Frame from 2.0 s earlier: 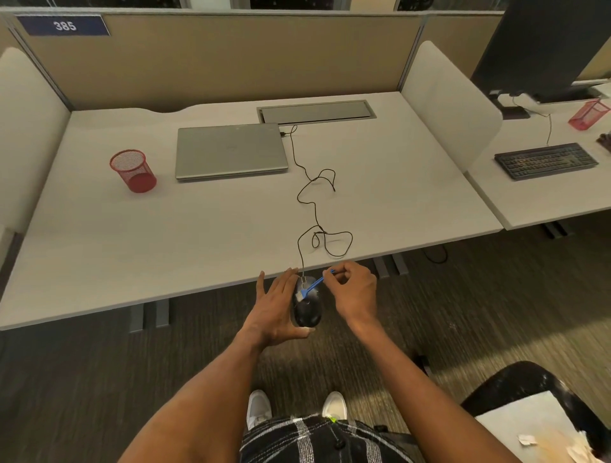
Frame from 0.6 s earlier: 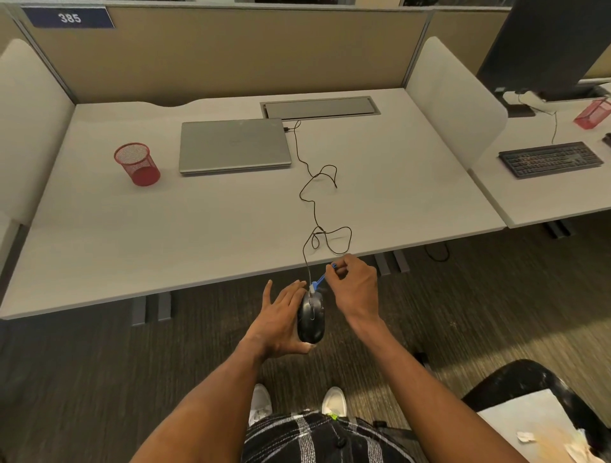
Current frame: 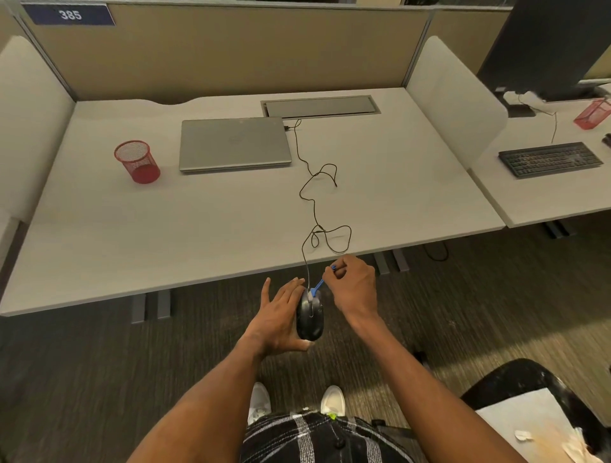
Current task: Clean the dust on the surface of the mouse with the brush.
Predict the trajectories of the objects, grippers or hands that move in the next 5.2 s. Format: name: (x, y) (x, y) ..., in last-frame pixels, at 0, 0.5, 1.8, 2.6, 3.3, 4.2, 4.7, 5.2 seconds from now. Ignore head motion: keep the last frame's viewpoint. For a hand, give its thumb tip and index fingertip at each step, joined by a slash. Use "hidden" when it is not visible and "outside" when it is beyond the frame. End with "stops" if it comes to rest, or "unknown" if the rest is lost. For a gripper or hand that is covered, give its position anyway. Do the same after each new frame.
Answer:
black wired mouse: (309, 315) (309, 316) (309, 312) (307, 305) (306, 302) (310, 302) stops
small blue brush: (323, 281) (320, 282) (325, 285) (331, 301) (334, 309) (342, 286) (345, 286) (351, 297)
left hand: (318, 343)/(305, 283) (317, 343)/(303, 282) (317, 339)/(303, 279) (319, 332)/(298, 275) (318, 330)/(298, 272) (320, 329)/(303, 272) stops
right hand: (328, 270)/(332, 269) (327, 269)/(330, 267) (331, 279)/(333, 278) (339, 301)/(336, 296) (343, 305)/(340, 299) (349, 283)/(351, 279) (353, 284)/(354, 282) (359, 297)/(360, 294)

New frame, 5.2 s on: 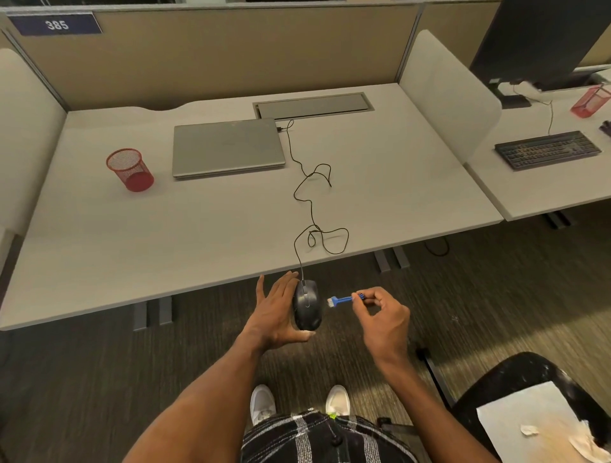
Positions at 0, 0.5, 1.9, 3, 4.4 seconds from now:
black wired mouse: (307, 305) (308, 305) (307, 306) (300, 296) (299, 296)
small blue brush: (347, 299) (337, 293) (317, 307) (329, 309) (313, 307)
left hand: (321, 332)/(300, 275) (320, 332)/(301, 274) (318, 331)/(297, 274) (315, 323)/(292, 266) (311, 322)/(289, 266)
right hand: (355, 299)/(356, 295) (344, 303)/(345, 293) (327, 310)/(323, 302) (339, 309)/(337, 303) (319, 316)/(315, 311)

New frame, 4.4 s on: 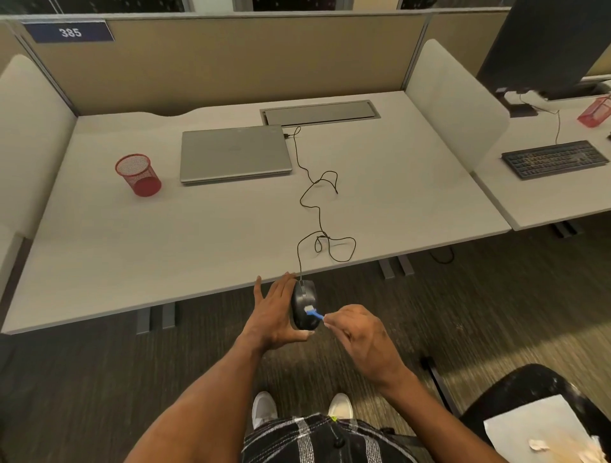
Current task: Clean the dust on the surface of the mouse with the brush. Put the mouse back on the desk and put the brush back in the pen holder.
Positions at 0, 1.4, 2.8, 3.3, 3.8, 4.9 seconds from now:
black wired mouse: (305, 305) (294, 306) (274, 302) (270, 280) (280, 239) (284, 203)
small blue brush: (321, 317) (313, 287) (307, 305) (327, 302) (356, 257) (370, 220)
left hand: (318, 332)/(296, 274) (304, 334)/(289, 273) (283, 330)/(273, 272) (279, 307)/(267, 254) (289, 260)/(271, 221) (292, 219)/(270, 190)
right hand: (327, 326)/(323, 321) (337, 282)/(337, 280) (323, 309)/(323, 304) (346, 307)/(348, 303) (372, 260)/(374, 254) (384, 220)/(385, 215)

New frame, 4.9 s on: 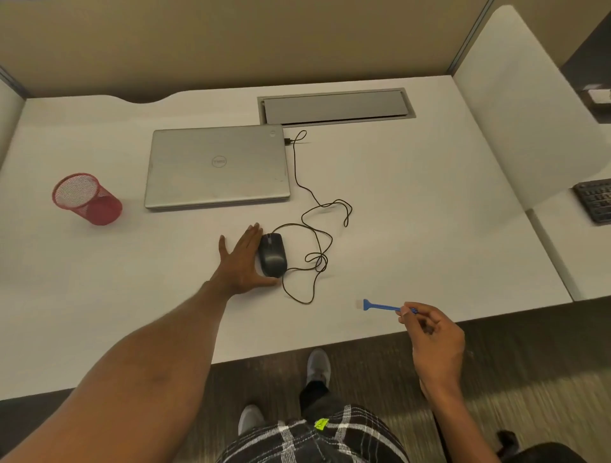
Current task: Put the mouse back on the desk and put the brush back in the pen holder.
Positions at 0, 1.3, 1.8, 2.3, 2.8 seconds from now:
black wired mouse: (273, 255) (254, 263) stops
small blue brush: (384, 307) (115, 194) (57, 179) (63, 193) (58, 189)
left hand: (282, 280)/(258, 228) (121, 267)/(113, 251) (136, 261)/(129, 242) (133, 260)/(128, 242) (132, 259)/(127, 241)
right hand: (404, 312)/(407, 304) (126, 186)/(125, 187) (51, 165)/(54, 165) (59, 173)/(59, 176) (61, 169)/(55, 166)

